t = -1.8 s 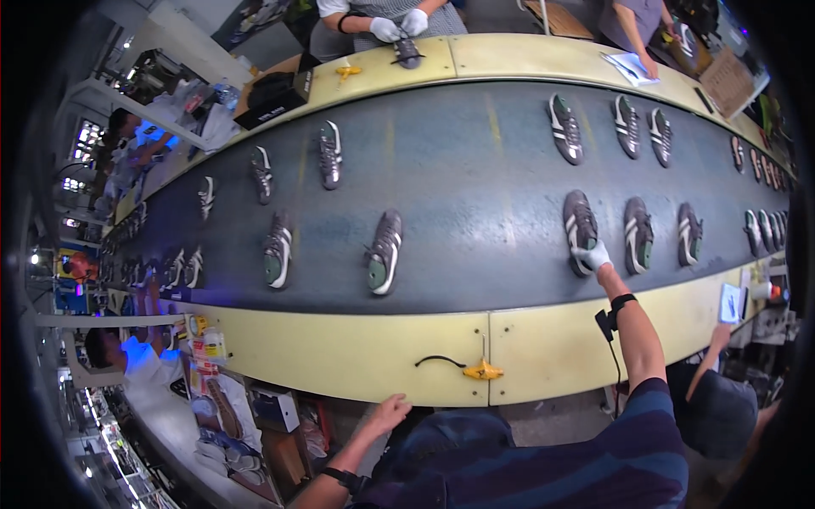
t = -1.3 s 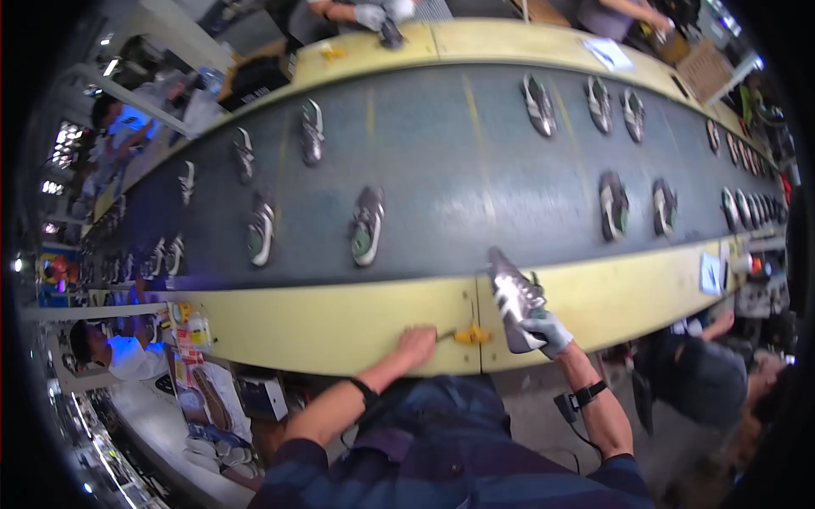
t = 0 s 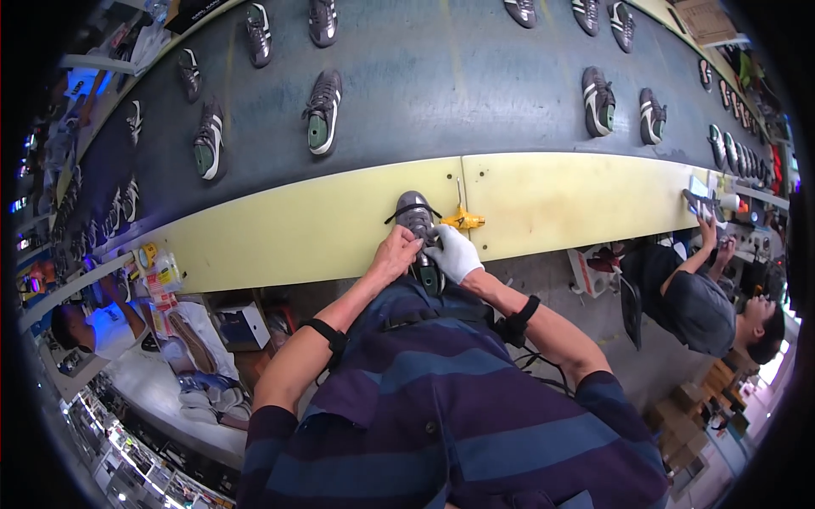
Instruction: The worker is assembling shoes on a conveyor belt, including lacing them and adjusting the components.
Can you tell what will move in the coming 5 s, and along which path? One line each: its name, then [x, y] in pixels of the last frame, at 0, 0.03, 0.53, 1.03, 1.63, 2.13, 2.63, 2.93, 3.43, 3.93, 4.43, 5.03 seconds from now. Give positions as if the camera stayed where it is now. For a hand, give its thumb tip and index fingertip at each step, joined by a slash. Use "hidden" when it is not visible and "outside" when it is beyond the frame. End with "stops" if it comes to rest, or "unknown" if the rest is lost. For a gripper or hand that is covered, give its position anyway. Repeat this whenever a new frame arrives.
gray sneaker with white stripes: [418, 234] [417, 232] [419, 228] [415, 228] [422, 204] [426, 224] [430, 233] [435, 230] [436, 232] [440, 231] [447, 228] [449, 223]
left hand: [421, 240]/[410, 239] [421, 239]/[410, 238] [422, 248]/[421, 240] [427, 258]/[419, 272] [422, 247]/[399, 283] [433, 243]/[433, 233] [431, 243]/[433, 254] [432, 243]/[429, 237] [401, 249]/[397, 251] [435, 259]/[423, 262] [450, 247]/[443, 255] [449, 248]/[449, 251]
right hand: [428, 247]/[434, 230] [428, 246]/[433, 231] [430, 249]/[437, 245] [437, 243]/[440, 242] [417, 280]/[414, 278] [441, 220]/[437, 218] [442, 243]/[447, 227] [440, 238]/[433, 232] [444, 241]/[446, 235] [472, 250]/[472, 249] [462, 233]/[459, 239] [453, 251]/[457, 246]

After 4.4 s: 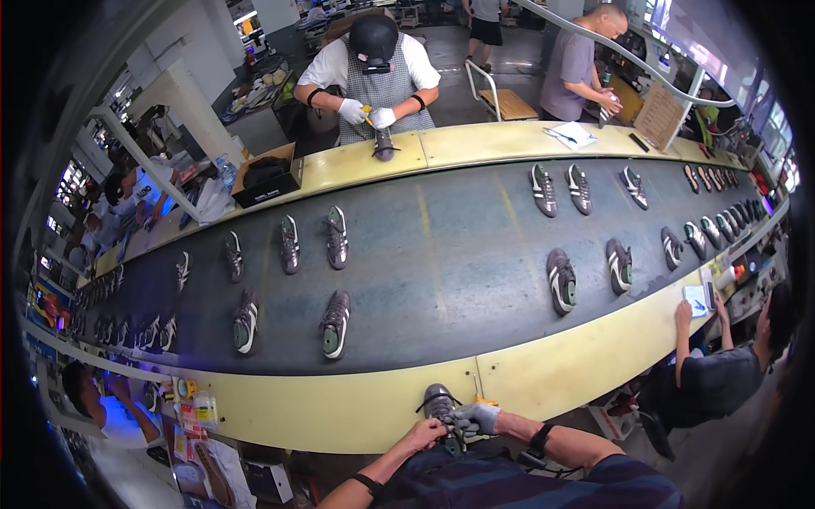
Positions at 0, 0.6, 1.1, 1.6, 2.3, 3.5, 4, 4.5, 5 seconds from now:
gray sneaker with white stripes: [442, 415] [445, 411] [448, 418] [439, 425] [388, 326] stops
gray sneaker with white stripes: [562, 280] [562, 280] [562, 280] [562, 280] [562, 280] [507, 441] [465, 413] [470, 413] [475, 401]
left hand: [445, 429]/[440, 435] [444, 429]/[445, 431] [444, 446]/[437, 446] [446, 461]/[420, 436] [403, 380]/[386, 368] [458, 415]/[455, 407] [456, 430]/[454, 409] [462, 432]/[456, 418] [469, 418]/[467, 414]
right hand: [452, 417]/[450, 422] [446, 431]/[452, 427] [474, 424]/[473, 424] [450, 462]/[450, 459] [486, 416]/[483, 415] [512, 458]/[516, 442] [456, 446]/[471, 434] [474, 444]/[482, 431] [479, 417]/[482, 408]

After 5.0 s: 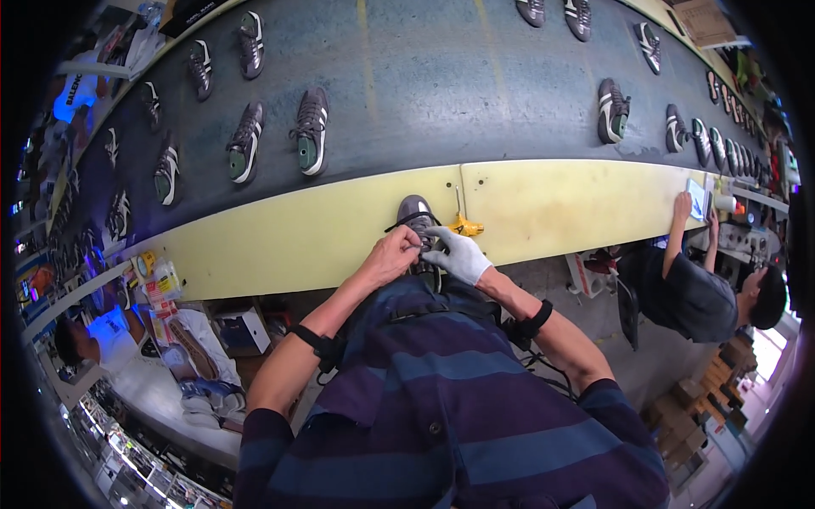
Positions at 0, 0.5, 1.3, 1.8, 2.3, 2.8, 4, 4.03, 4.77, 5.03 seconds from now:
gray sneaker with white stripes: [418, 233] [417, 236] [423, 237] [425, 223] [426, 211] [440, 227] [440, 240] [440, 240] [445, 238] [448, 238]
left hand: [414, 251]/[412, 245] [419, 259]/[421, 259] [427, 265]/[430, 248] [424, 255]/[416, 288] [438, 259]/[422, 292] [437, 258]/[424, 249] [392, 252]/[391, 260] [384, 253]/[387, 265] [413, 250]/[407, 255] [425, 249]/[417, 251]
right hand: [426, 252]/[431, 239] [432, 260]/[438, 261] [441, 248]/[444, 263] [420, 283]/[415, 278] [422, 285]/[418, 287] [421, 224]/[413, 230] [440, 249]/[440, 244] [445, 252]/[444, 248] [444, 255]/[443, 257] [452, 233]/[446, 242]

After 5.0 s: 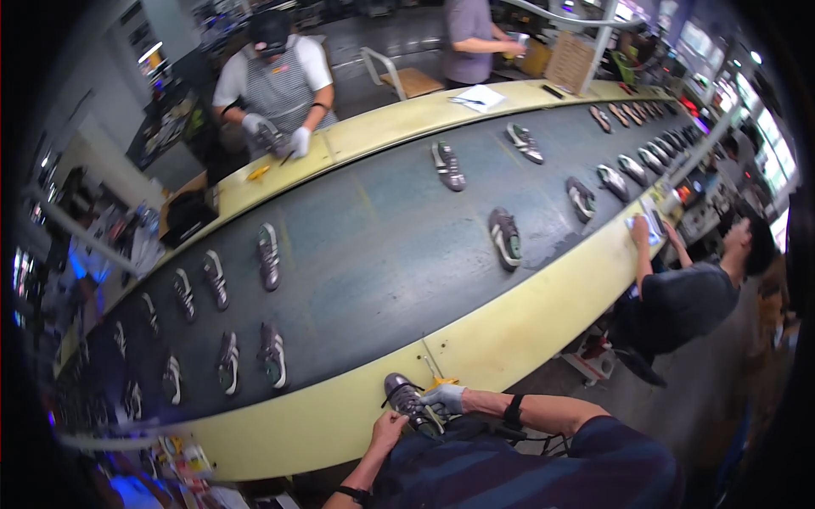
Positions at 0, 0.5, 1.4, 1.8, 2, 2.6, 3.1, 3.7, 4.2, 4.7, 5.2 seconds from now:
gray sneaker with white stripes: [411, 403] [415, 399] [417, 393] [420, 398] [418, 394] [421, 398] [421, 398] [434, 399] [401, 439] [334, 362] [332, 324]
left hand: [404, 417]/[400, 420] [420, 415]/[414, 419] [424, 415]/[420, 421] [427, 420]/[427, 420] [423, 414]/[424, 415] [421, 426]/[417, 424] [423, 422]/[424, 429] [449, 427]/[432, 410] [402, 465]/[394, 441] [331, 393]/[327, 377] [407, 441]/[390, 431]
right hand: [418, 399]/[416, 407] [424, 401]/[421, 408] [422, 414]/[419, 410] [426, 416]/[427, 410] [424, 410]/[427, 404] [446, 406]/[447, 402] [452, 408]/[448, 405] [457, 415]/[458, 409] [421, 464]/[418, 458] [443, 405]/[441, 402] [484, 262]/[500, 259]

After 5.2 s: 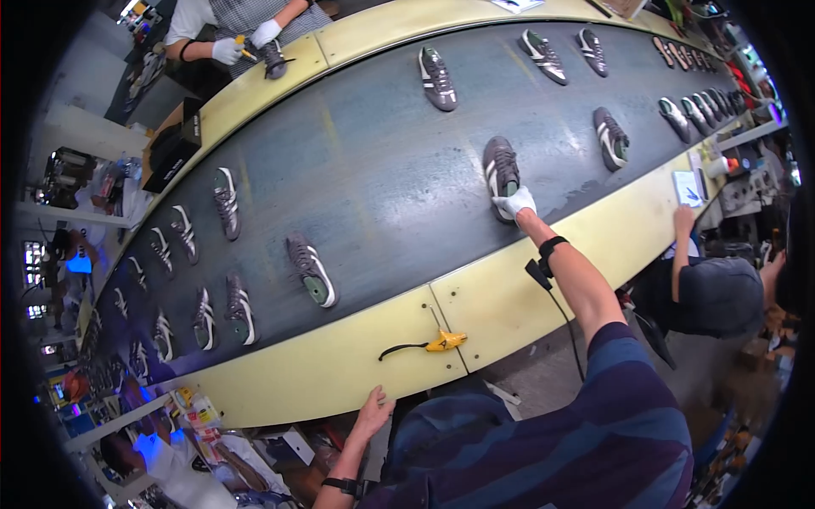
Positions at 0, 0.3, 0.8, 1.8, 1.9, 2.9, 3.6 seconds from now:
gray sneaker with white stripes: [503, 177] [491, 235] [440, 389] [415, 363] [415, 362] [406, 368] [400, 353]
left hand: [389, 402]/[375, 387] [398, 376]/[385, 352] [406, 364]/[410, 356] [421, 375]/[420, 371] [422, 376]/[421, 372] [411, 383]/[413, 408] [402, 363]/[414, 387]
right hand: [492, 199]/[513, 196] [494, 248]/[492, 244] [458, 413]/[472, 386] [431, 383]/[431, 364] [429, 382]/[429, 366] [426, 396]/[421, 387] [427, 385]/[426, 382]

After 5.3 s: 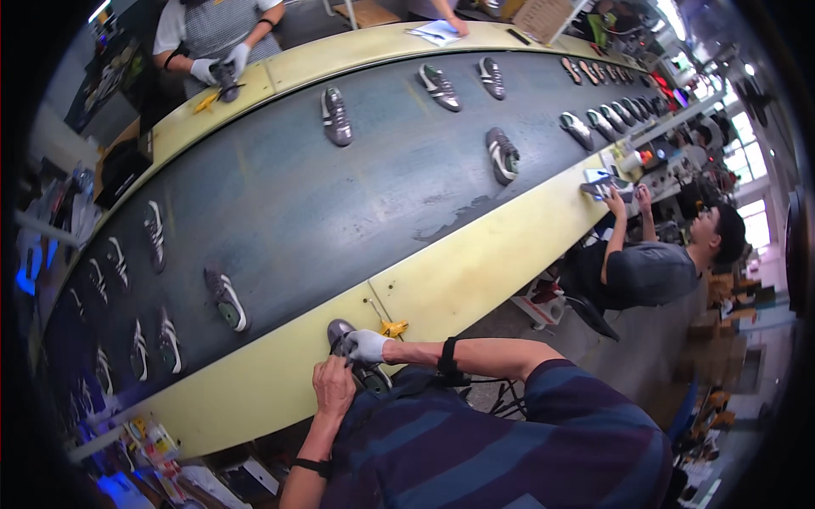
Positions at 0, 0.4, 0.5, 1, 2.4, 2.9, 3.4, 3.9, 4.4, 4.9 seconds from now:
gray sneaker with white stripes: [355, 355] [357, 356] [354, 356] [352, 359] [356, 352] [364, 356] [343, 400] [260, 266] stops
gray sneaker with white stripes: [502, 155] [502, 155] [502, 155] [502, 155] [502, 155] [502, 155] [502, 155] [502, 155] [484, 156] [479, 161]
left hand: [346, 369]/[344, 366] [321, 380]/[324, 393] [318, 369]/[328, 381] [344, 381]/[340, 388] [361, 375]/[361, 378] [371, 389]/[361, 377] [351, 423]/[336, 405] [284, 345]/[258, 335] [349, 380]/[316, 358] [361, 378]/[319, 360]
right hand: [348, 357]/[346, 352] [381, 362]/[381, 357] [383, 362]/[385, 358] [385, 368]/[389, 370] [372, 364]/[371, 362] [393, 369]/[394, 361] [375, 418]/[367, 411] [404, 354]/[397, 346] [485, 183]/[495, 184] [469, 180]/[482, 181]

